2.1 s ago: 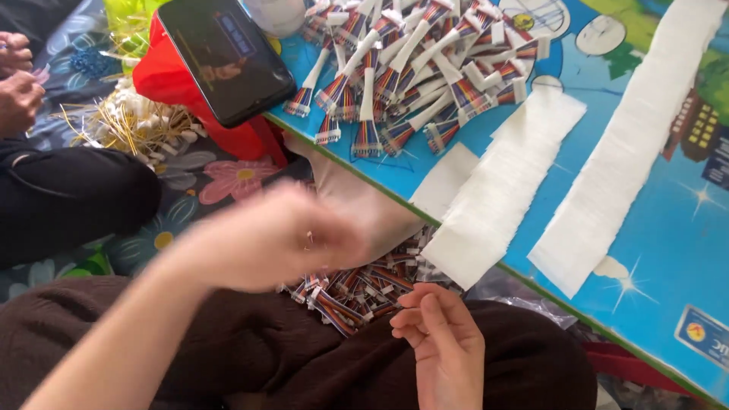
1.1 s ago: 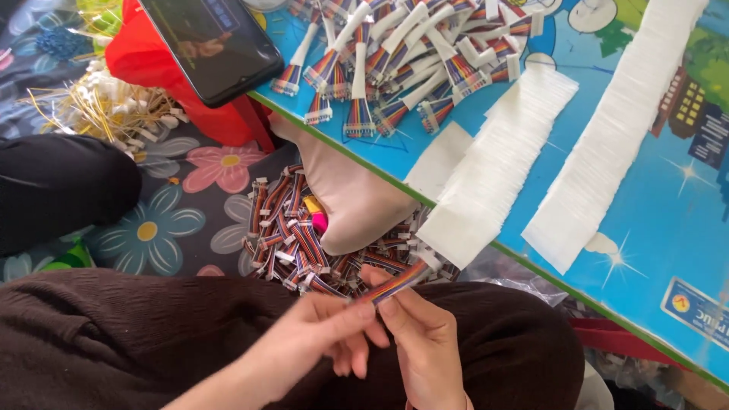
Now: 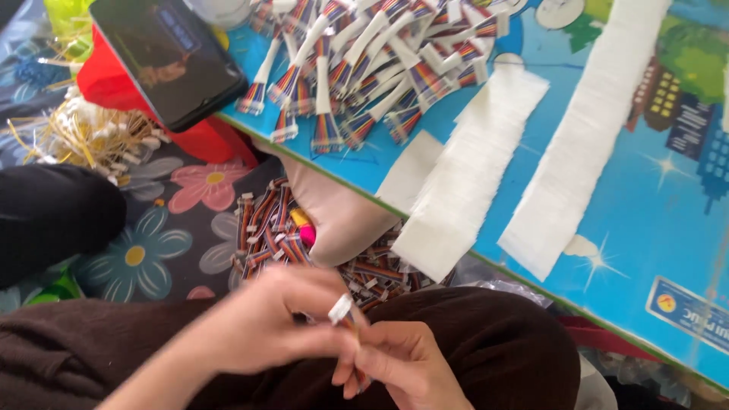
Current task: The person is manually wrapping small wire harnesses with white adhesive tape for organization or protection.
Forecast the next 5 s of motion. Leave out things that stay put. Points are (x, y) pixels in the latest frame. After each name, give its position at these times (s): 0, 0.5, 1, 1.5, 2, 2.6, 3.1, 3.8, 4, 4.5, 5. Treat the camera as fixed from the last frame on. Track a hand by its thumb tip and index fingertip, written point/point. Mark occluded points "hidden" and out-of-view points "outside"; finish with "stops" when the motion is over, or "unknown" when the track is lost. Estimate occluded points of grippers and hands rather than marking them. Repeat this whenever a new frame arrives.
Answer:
multicolored wire harness: (354, 336) (373, 312) (376, 309) (376, 308) (516, 329) (500, 318) (407, 321) (371, 299) (367, 299) (361, 295) (340, 332)
white tape piece: (427, 253) (427, 253) (427, 253) (427, 253) (440, 246) (442, 262) (363, 315) (364, 318) (363, 314) (359, 306) (346, 307)
left hand: (356, 348)/(353, 345) (431, 198)/(431, 198) (431, 203)/(425, 205) (429, 208)/(427, 205) (432, 245)/(428, 227) (454, 289)/(445, 290) (355, 323)/(363, 262) (366, 322)/(352, 332) (366, 313)/(345, 328) (372, 301)/(353, 318) (309, 332)/(340, 327)
right hand: (359, 355)/(346, 359) (378, 321)/(360, 323) (381, 320)/(362, 320) (382, 322)/(363, 319) (508, 333)/(496, 326) (487, 326)/(496, 324) (412, 340)/(397, 340) (381, 327)/(375, 300) (376, 329)/(368, 301) (382, 327)/(381, 307) (346, 352)/(350, 339)

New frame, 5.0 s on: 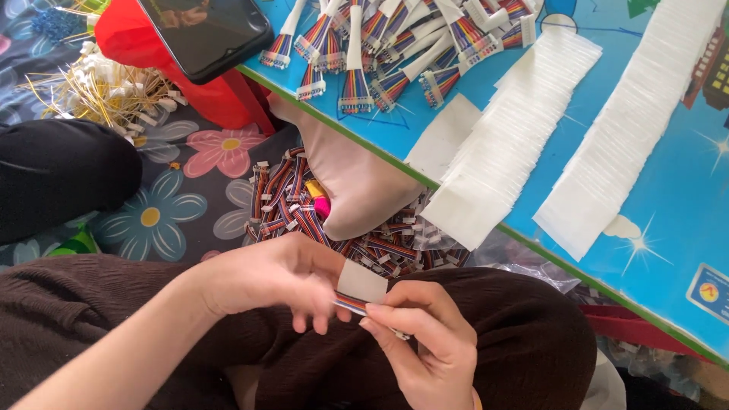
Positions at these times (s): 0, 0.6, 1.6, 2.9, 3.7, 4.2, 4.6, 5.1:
multicolored wire harness: (359, 306) (355, 314) (354, 320) (414, 40) hidden hidden hidden hidden
white tape piece: (362, 284) (355, 312) (354, 320) (414, 40) hidden hidden hidden hidden
multicolored wire harness: hidden hidden hidden hidden (296, 232) (359, 298) (380, 325) (398, 295)
left hand: (328, 304)/(357, 302) (341, 326)/(344, 327) (333, 321)/(336, 318) (408, 57)/(418, 60) (281, 246)/(284, 239) (354, 266)/(358, 270) (372, 323)/(385, 323) (449, 180)/(463, 176)
right hand: (364, 327)/(370, 313) (367, 326)/(360, 314) (354, 333)/(354, 317) (402, 299)/(392, 274) (422, 275)/(407, 260) (367, 299)/(335, 299) (382, 329)/(353, 340) (404, 303)/(381, 307)

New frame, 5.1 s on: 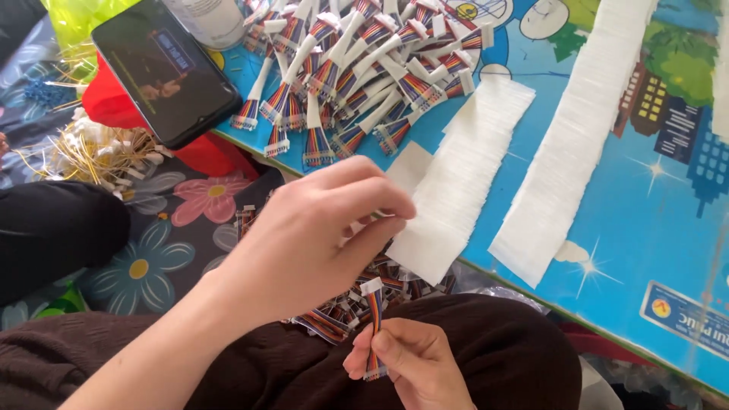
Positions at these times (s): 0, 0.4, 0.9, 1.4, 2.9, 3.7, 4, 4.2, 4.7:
multicolored wire harness: (375, 327) (379, 323) (400, 314) (527, 332) (368, 312) (341, 341) (344, 345) (347, 346) (358, 347)
white tape piece: (424, 255) (424, 255) (424, 255) (428, 249) (364, 323) (349, 321) (346, 332) (348, 341) (361, 345)
left hand: (393, 224)/(405, 220) (414, 201)/(414, 207) (417, 214)/(413, 204) (423, 220)/(436, 214) (365, 329)/(358, 335) (314, 364)/(352, 337) (330, 356)/(340, 354) (329, 361)/(336, 357) (341, 374)/(343, 368)
right hand: (380, 335)/(359, 341) (382, 330)/(361, 335) (399, 331)/(380, 325) (512, 340)/(489, 335) (375, 342)/(355, 319) (355, 361)/(362, 351) (349, 363)/(359, 361) (353, 362)/(350, 319) (381, 350)/(376, 342)

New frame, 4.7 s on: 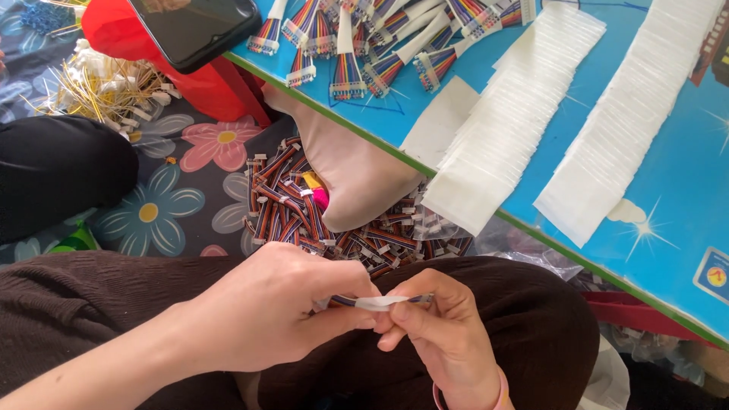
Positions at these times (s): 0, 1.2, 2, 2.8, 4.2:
multicolored wire harness: (378, 303) (383, 308) (367, 319) (395, 55) hidden
white tape piece: (378, 303) (381, 309) hidden (394, 56) hidden
left hand: (364, 326)/(367, 319) (363, 309)/(358, 310) (350, 328)/(354, 316) (379, 82)/(384, 104) (321, 301)/(323, 294)
right hand: (398, 309)/(393, 301) (388, 330)/(386, 308) (371, 332)/(365, 321) (396, 290)/(380, 278) (347, 310)/(339, 269)

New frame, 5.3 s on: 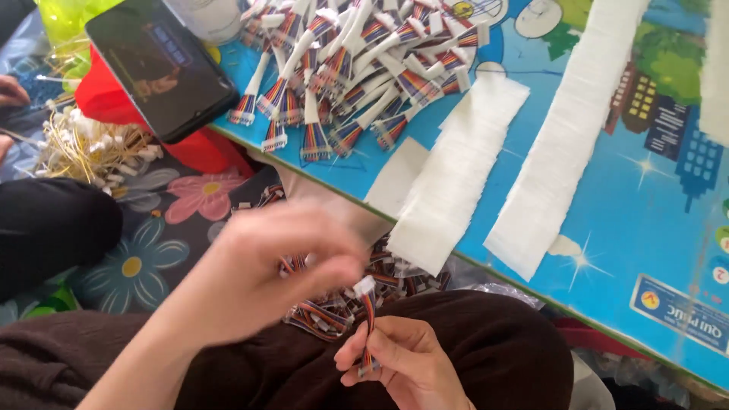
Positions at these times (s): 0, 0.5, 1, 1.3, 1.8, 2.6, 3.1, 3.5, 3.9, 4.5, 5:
multicolored wire harness: (369, 326) (370, 322) (499, 343) (518, 329) (512, 325) (516, 318) (421, 320) (383, 302) (373, 303) (366, 312) (350, 339)
white tape piece: (423, 245) (423, 245) (423, 245) (423, 245) (437, 245) (432, 358) (374, 328) (373, 328) (367, 316) (365, 308) (353, 325)
left hand: (358, 277)/(356, 275) (413, 197)/(414, 196) (423, 198)/(420, 193) (415, 221)/(418, 219) (426, 204)/(416, 196) (414, 378)/(419, 378) (367, 332)/(358, 314) (379, 330)/(358, 337) (369, 319)/(348, 323) (312, 263)/(331, 338) (340, 349)/(345, 352)
right hand: (374, 333)/(355, 347) (374, 331)/(354, 340) (480, 341)/(503, 300) (501, 332)/(491, 322) (494, 329)/(487, 317) (492, 326)/(487, 314) (423, 341)/(406, 352) (385, 329)/(375, 303) (389, 344)/(361, 321) (377, 340)/(382, 330) (357, 356)/(371, 354)

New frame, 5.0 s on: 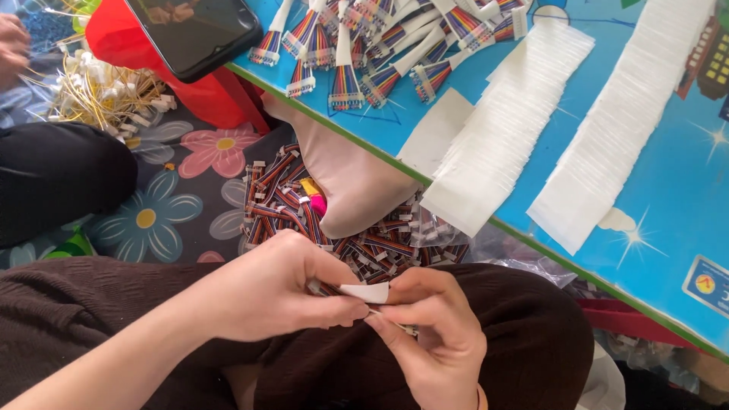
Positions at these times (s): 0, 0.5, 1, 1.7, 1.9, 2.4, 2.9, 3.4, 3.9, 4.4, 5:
multicolored wire harness: (362, 305) (366, 314) (370, 309) (348, 312) (348, 317) (364, 331) (378, 273) hidden hidden hidden hidden
white tape piece: (366, 293) (366, 314) (368, 309) (352, 315) (348, 317) (361, 332) (379, 278) hidden hidden hidden hidden
multicolored wire harness: hidden hidden hidden hidden hidden hidden hidden hidden (295, 232) (356, 281) (361, 352)
left hand: (353, 314)/(357, 319) (352, 335)/(353, 334) (350, 311)/(349, 308) (337, 317)/(320, 312) (347, 326)/(316, 315) (349, 333)/(336, 336) (378, 299)/(378, 291) (311, 164)/(335, 166) (263, 243)/(259, 243) (343, 363)/(343, 352) (353, 381)/(354, 378)
right hand: (368, 323)/(384, 322) (374, 330)/(377, 324) (370, 326)/(370, 310) (352, 327)/(349, 311) (357, 332)/(348, 314) (367, 341)/(362, 336) (383, 314)/(384, 300) (433, 274)/(427, 243) (374, 298)/(355, 288) (358, 307)/(335, 297) (366, 396)/(364, 396)

